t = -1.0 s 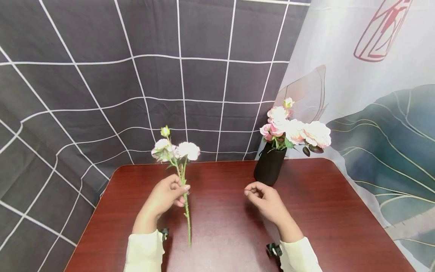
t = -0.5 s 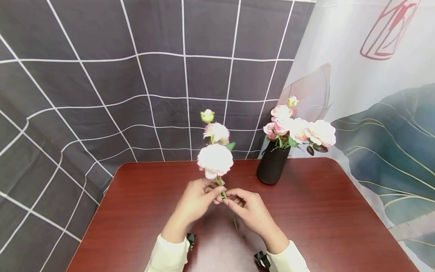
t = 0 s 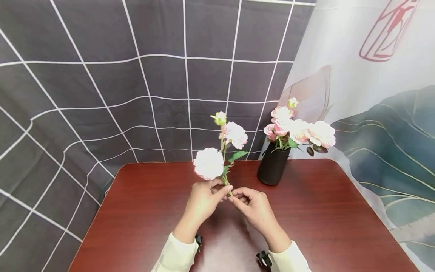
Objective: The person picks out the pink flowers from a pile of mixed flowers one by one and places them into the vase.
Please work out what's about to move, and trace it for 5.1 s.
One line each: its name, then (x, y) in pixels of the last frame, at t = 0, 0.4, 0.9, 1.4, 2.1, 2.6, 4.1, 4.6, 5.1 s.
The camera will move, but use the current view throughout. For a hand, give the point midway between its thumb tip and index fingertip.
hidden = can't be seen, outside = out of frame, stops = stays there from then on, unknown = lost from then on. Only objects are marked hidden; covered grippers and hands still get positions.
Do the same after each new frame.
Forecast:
pink flower stem: (223, 162) (224, 148) (230, 145) (240, 155) (431, 140) (391, 97) (344, 106) (356, 107) hidden
left hand: (232, 189) (235, 170) (244, 168) (246, 179) (218, 181) stops
right hand: (232, 199) (255, 185) (252, 184) (248, 184) (382, 144) (348, 115) (311, 124) (319, 118) unknown

